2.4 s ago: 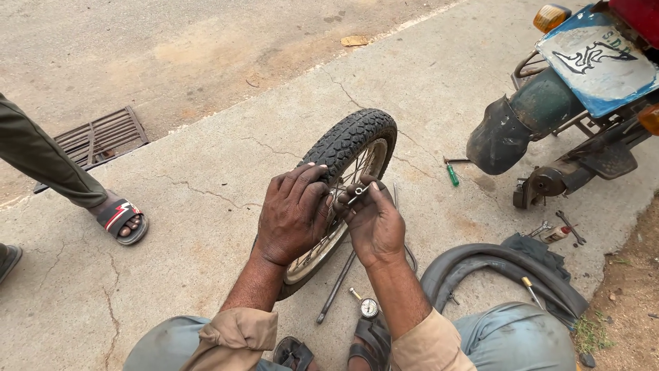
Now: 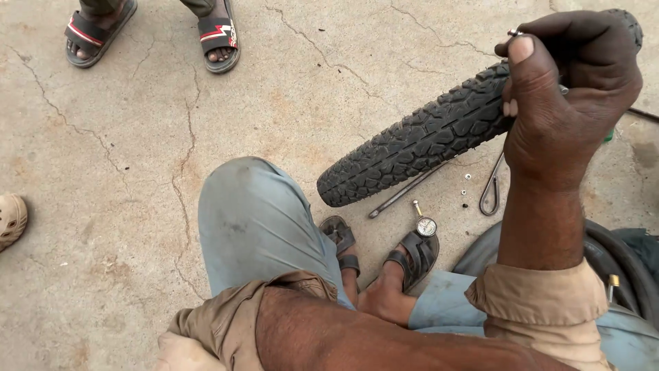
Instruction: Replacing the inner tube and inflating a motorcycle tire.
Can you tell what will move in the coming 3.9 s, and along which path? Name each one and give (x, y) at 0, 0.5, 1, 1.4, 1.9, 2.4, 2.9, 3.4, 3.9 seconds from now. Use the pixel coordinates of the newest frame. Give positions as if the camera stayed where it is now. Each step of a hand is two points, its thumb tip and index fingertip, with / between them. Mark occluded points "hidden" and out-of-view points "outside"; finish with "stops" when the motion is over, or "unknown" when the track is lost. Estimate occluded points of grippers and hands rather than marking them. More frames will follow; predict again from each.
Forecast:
small metal valve core tool: (562, 90) (560, 155) (509, 167) (504, 174) (504, 176) (502, 178) (503, 181) (505, 179) (516, 176)
tiny tire valve core: (515, 33) (515, 98) (469, 125) (460, 130) (457, 138) (459, 141) (461, 144) (467, 140) (473, 137)
right hand: (512, 47)/(522, 48) (528, 109)/(525, 108) (481, 136)/(477, 131) (464, 149)/(473, 135) (460, 155)/(467, 143) (461, 157)/(468, 146) (464, 161)/(470, 150) (471, 157)/(478, 145) (485, 149)/(489, 135)

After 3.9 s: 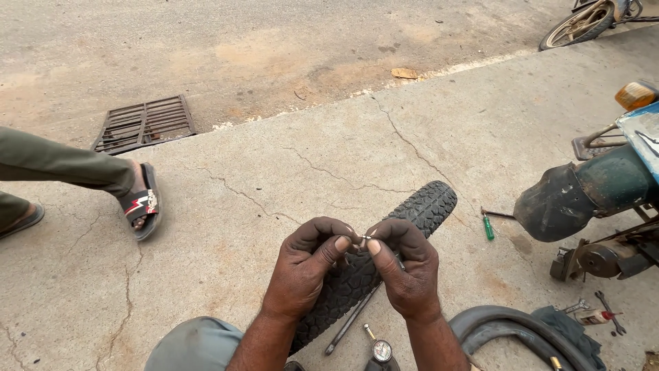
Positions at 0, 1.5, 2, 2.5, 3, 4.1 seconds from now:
tiny tire valve core: (364, 239) (340, 226) (348, 238) (354, 245) (358, 241) (350, 237)
left hand: (344, 239)/(350, 235) (328, 229)/(335, 221) (331, 237)/(339, 233) (343, 252)/(349, 247) (348, 246)/(345, 235) (340, 236)/(343, 226)
right hand: (374, 246)/(374, 236) (372, 243)/(377, 233) (359, 248)/(358, 237) (366, 254)/(362, 244) (370, 249)/(370, 239) (364, 249)/(365, 238)

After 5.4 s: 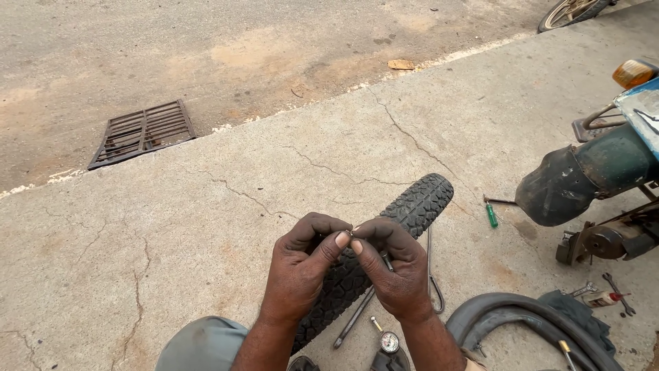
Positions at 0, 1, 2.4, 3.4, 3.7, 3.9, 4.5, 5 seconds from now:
small metal valve core tool: (387, 262) (385, 260) (335, 237) (340, 244) (342, 246) (340, 245) (333, 252) (333, 252)
tiny tire valve core: (350, 234) hidden (327, 216) (333, 221) (337, 221) (334, 220) (328, 225) (328, 225)
left hand: (344, 237)/(347, 233) (348, 239)/(348, 236) (316, 219)/(328, 211) (323, 226)/(338, 219) (325, 226)/(341, 223) (323, 226)/(343, 223) (318, 228)/(346, 218) (317, 229)/(348, 219)
right hand: (357, 246)/(358, 236) (355, 244)/(356, 236) (325, 251)/(323, 246) (328, 254)/(325, 250) (330, 254)/(325, 243) (326, 255)/(324, 246) (314, 259)/(324, 258) (311, 260)/(321, 257)

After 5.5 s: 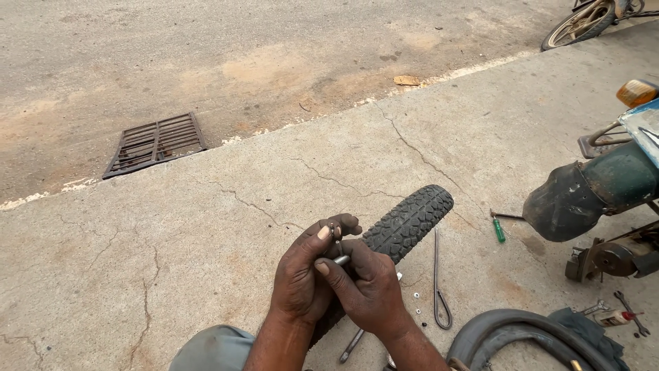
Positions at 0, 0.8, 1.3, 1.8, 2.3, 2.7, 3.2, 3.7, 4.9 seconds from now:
small metal valve core tool: (342, 259) (372, 240) (372, 242) (370, 242) (370, 246) (369, 250) (371, 248) (374, 237) (359, 235)
tiny tire valve core: (333, 227) (345, 242) (347, 247) (346, 248) (346, 253) (344, 255) (346, 244) (336, 252) (344, 254)
left hand: (321, 228)/(347, 224) (333, 243)/(339, 241) (339, 255)/(340, 245) (343, 258)/(341, 248) (348, 266)/(345, 255) (343, 264)/(339, 256) (343, 251)/(341, 245) (327, 244)/(326, 239) (339, 257)/(340, 208)
right hand: (325, 263)/(331, 259) (358, 245)/(351, 239) (358, 247)/(352, 242) (357, 247)/(350, 241) (358, 252)/(351, 245) (356, 257)/(350, 250) (355, 253)/(354, 244) (362, 243)/(360, 212) (375, 230)/(364, 222)

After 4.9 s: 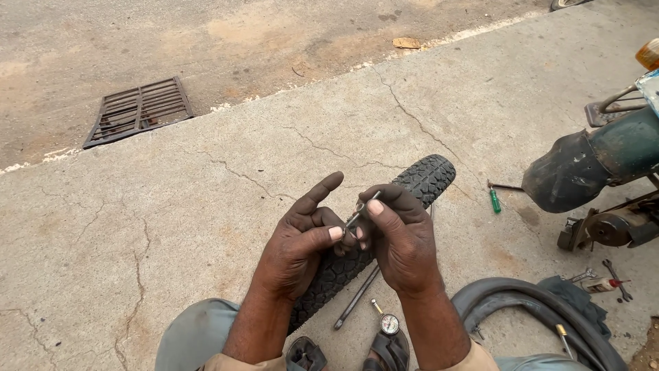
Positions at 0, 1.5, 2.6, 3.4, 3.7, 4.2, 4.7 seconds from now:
spoked motorcycle wheel with black tire: (362, 249) (362, 249) (362, 249) (369, 191) (371, 182) (366, 180) (365, 184)
small metal valve core tool: (360, 209) (358, 211) (354, 218) (349, 270) (344, 262) (336, 250) (344, 258)
tiny tire valve core: (344, 229) (349, 231) (331, 210) hidden hidden hidden hidden
left hand: (339, 232)/(341, 180) (345, 230)/(333, 186) (325, 205)/(318, 179) (365, 187)/(328, 174) (367, 166)/(332, 151) (373, 151)/(337, 133) (370, 159)/(334, 143)
right hand: (378, 205)/(367, 196) (371, 196)/(361, 201) (340, 205)/(335, 204) (350, 259)/(348, 262) (332, 252)/(334, 253) (329, 252)/(332, 251) (345, 262)/(347, 250)

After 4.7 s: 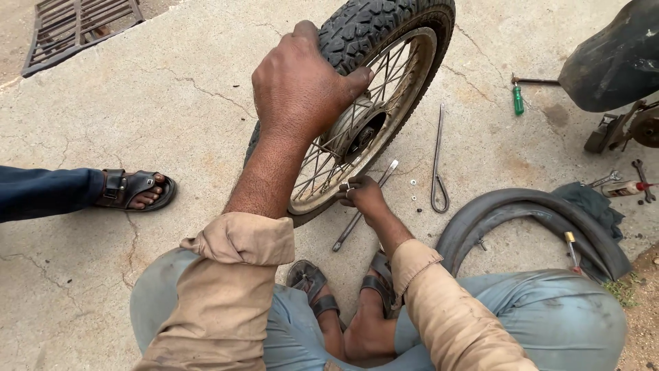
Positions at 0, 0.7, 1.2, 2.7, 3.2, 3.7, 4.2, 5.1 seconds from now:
spoked motorcycle wheel with black tire: (355, 111) (355, 112) (354, 114) (346, 115) (346, 116) (347, 114) (341, 113) (338, 112)
small metal valve core tool: (347, 189) (342, 172) (349, 167) hidden hidden hidden hidden hidden
left hand: (363, 72)/(313, 53) (357, 82)/(311, 66) (353, 80)/(307, 62) (353, 76)/(305, 58) (353, 79)/(305, 58) (352, 83)/(304, 62) (352, 81)/(304, 61) (354, 90)/(307, 71)
right hand: (348, 192)/(350, 179) (343, 177)/(340, 173) (343, 179)/(341, 178) (336, 177)/(340, 177) (330, 178)/(333, 176) (326, 178)/(330, 176) (332, 176)/(332, 171) (329, 176)/(339, 180)

